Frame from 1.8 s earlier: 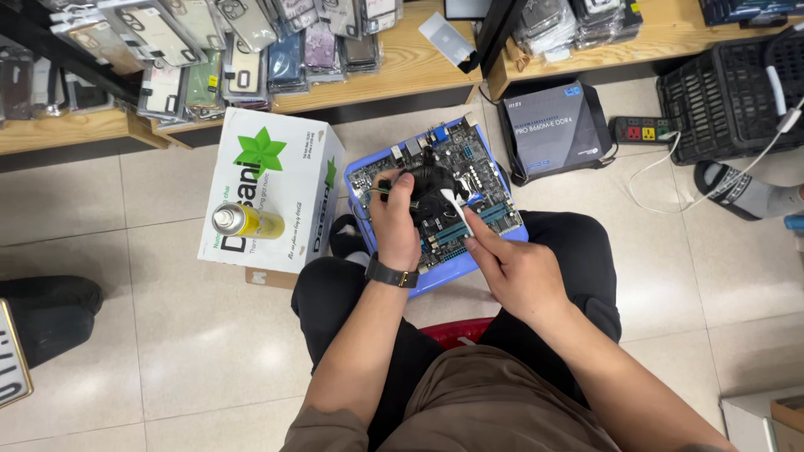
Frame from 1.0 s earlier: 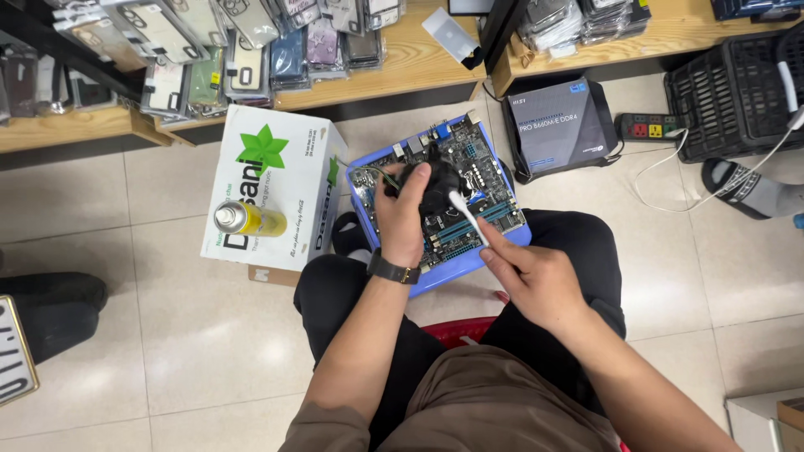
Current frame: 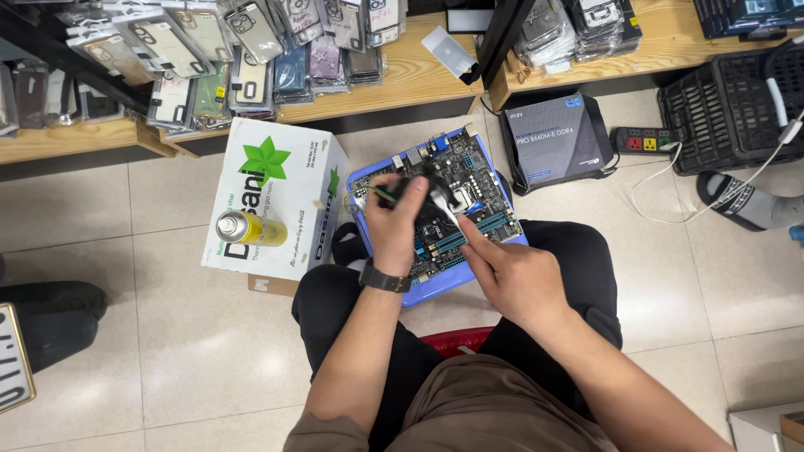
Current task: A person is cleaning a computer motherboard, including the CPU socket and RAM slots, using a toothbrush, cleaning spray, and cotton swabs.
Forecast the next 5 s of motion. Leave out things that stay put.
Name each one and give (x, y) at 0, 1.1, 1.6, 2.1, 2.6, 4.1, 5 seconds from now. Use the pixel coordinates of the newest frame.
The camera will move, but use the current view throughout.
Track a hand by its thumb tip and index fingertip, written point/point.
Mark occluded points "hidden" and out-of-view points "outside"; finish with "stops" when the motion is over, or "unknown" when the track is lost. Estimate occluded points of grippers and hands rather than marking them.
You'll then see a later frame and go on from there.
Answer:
white toothbrush: (455, 221) (465, 225) (461, 223) (459, 226) (460, 224) (468, 235) (494, 229)
black CPU cooler fan: (423, 198) (422, 193) (432, 199) (426, 197) (420, 195) (429, 204) (441, 209)
left hand: (424, 188)/(402, 189) (417, 183)/(411, 180) (423, 188)/(414, 186) (416, 187)/(404, 188) (408, 184)/(397, 186) (429, 187)/(412, 185) (447, 198)/(424, 195)
right hand: (471, 256)/(463, 230) (478, 261)/(471, 230) (474, 262)/(469, 232) (476, 261)/(467, 232) (481, 263)/(470, 238) (488, 273)/(480, 250) (507, 255)/(505, 234)

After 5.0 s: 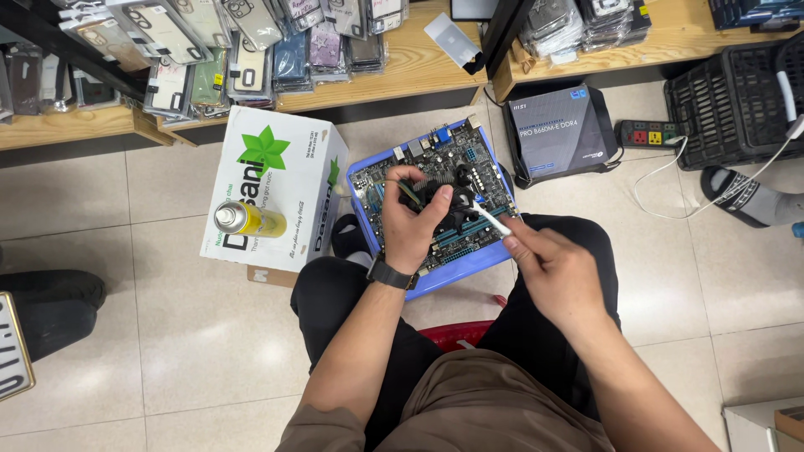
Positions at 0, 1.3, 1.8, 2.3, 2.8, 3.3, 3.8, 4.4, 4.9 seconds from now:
white toothbrush: (495, 222) (471, 207) (478, 232) (470, 231) (463, 244) (565, 196) (527, 175) (513, 165) (474, 150)
black CPU cooler fan: (442, 201) (431, 194) (436, 198) (441, 209) (420, 238) (372, 250) (366, 219) (410, 183) (421, 135)
blue plastic stool: (436, 215) (436, 215) (436, 215) (436, 215) (436, 215) (436, 215) (435, 206) (443, 194) (443, 194)
left hand: (448, 190)/(425, 186) (425, 179)/(410, 184) (427, 183)/(412, 181) (443, 204)/(411, 206) (418, 234)/(389, 237) (352, 245)/(345, 252) (351, 202)/(349, 213) (395, 169)/(375, 172) (410, 116)/(393, 124)
right hand: (508, 248)/(507, 227) (483, 235)/(483, 213) (489, 261)/(488, 241) (482, 256)/(478, 238) (479, 269)/(471, 252) (541, 216)/(534, 205) (509, 196)/(509, 189) (537, 168)/(493, 176) (494, 153)/(506, 165)

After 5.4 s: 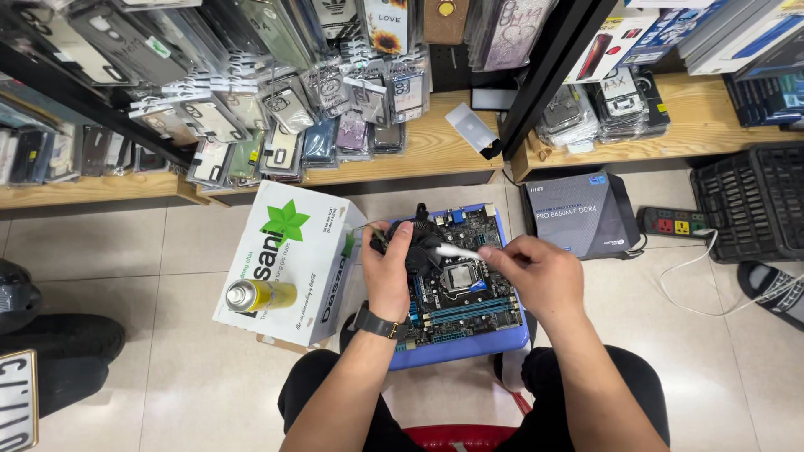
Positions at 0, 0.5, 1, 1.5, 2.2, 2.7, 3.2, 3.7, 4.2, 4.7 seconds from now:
left hand: (407, 230)/(395, 233) (409, 232)/(394, 234) (428, 233)/(406, 235) (426, 231)/(403, 232) (414, 228)/(384, 234) (427, 235)/(395, 242) (429, 237)/(394, 242) (431, 238)/(398, 243) (407, 227)/(387, 234) (401, 226)/(381, 233)
right hand: (485, 258)/(505, 267) (479, 258)/(492, 273) (486, 258)/(506, 265) (477, 257)/(498, 263) (484, 260)/(485, 279) (478, 265)/(467, 281) (475, 268)/(478, 280) (469, 271)/(475, 285) (486, 260)/(487, 272) (487, 263)/(486, 276)

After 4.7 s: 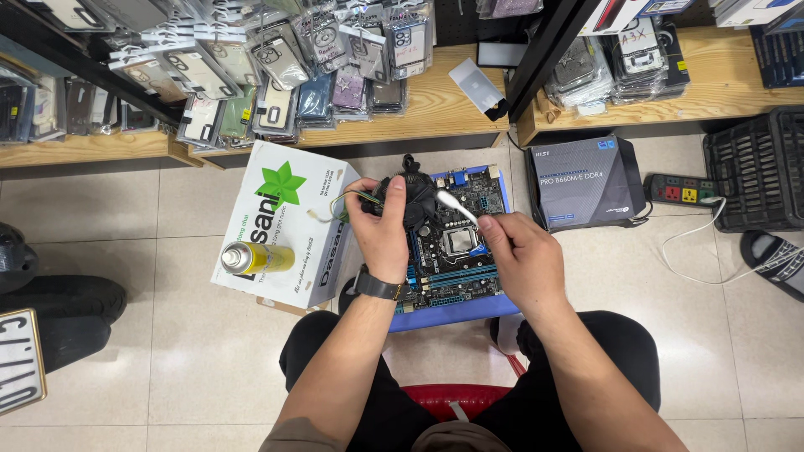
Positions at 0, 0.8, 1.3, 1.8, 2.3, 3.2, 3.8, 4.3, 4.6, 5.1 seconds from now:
black CPU cooler fan: (408, 198) (422, 212) (403, 196) (421, 205) (411, 199) (420, 204) (422, 208) (411, 200) stops
left hand: (397, 186)/(375, 193) (422, 205)/(389, 211) (397, 184)/(371, 193) (423, 195)/(395, 204) (399, 185)/(378, 194) (421, 192)/(396, 198) (422, 195)/(394, 201) (402, 189)/(378, 195) (421, 194)/(392, 201) (405, 193)/(385, 202)
right hand: (486, 227)/(485, 240) (474, 234)/(479, 245) (483, 230)/(486, 245) (476, 233)/(478, 248) (492, 221)/(493, 237) (481, 228)/(483, 245) (467, 234)/(472, 249) (488, 226)/(493, 241) (488, 222)/(494, 235) (484, 228)/(485, 246)

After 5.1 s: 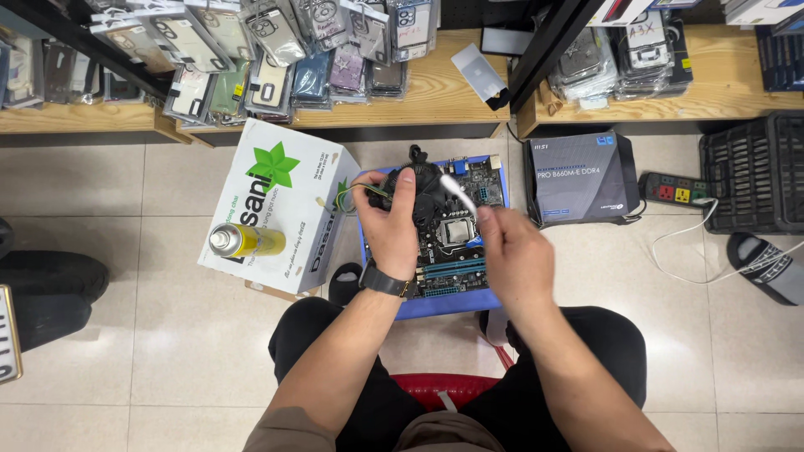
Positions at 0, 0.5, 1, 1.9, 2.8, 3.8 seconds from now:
white toothbrush: (466, 201) (452, 205) (460, 207) (450, 207) (453, 209) (467, 200)
left hand: (406, 179)/(385, 188) (422, 179)/(397, 187) (405, 172)/(379, 178) (416, 177)/(394, 186) (399, 169)/(390, 175) (434, 177)/(404, 178)
right hand: (485, 219)/(484, 238) (465, 224)/(470, 240) (477, 220)/(482, 241) (466, 229)/(473, 248) (476, 221)/(478, 240) (485, 211)/(486, 229)

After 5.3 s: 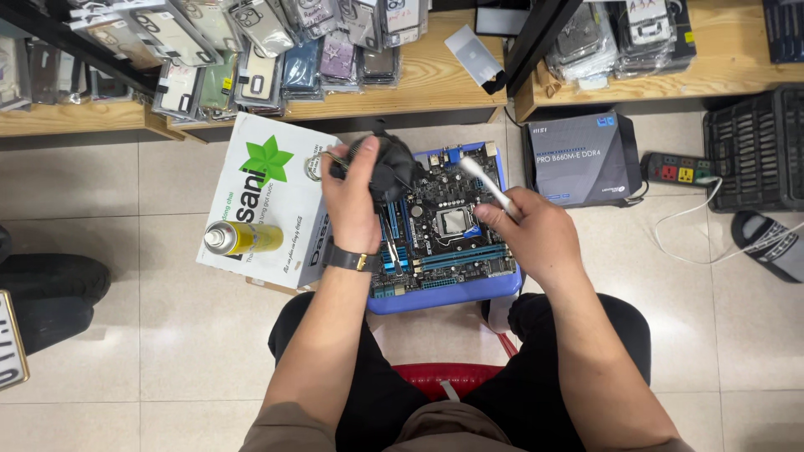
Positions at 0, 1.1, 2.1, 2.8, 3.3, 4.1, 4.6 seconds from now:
white toothbrush: (492, 188) (499, 220) (465, 224) (497, 201) (497, 197) (513, 194) (512, 197)
black CPU cooler fan: (382, 167) (441, 190) (384, 167) (448, 197) (453, 204) (466, 199) (465, 200)
left hand: (378, 144)/(356, 152) (430, 166)/(424, 171) (352, 144)/(361, 154) (442, 172)/(434, 176) (450, 188)/(441, 187) (483, 210)/(449, 182) (466, 205)/(447, 184)
right hand: (485, 217)/(498, 221) (482, 217)/(481, 215) (485, 238)/(481, 230) (477, 213)/(486, 210) (482, 207)/(488, 209) (493, 204)/(502, 209) (488, 205)/(498, 212)

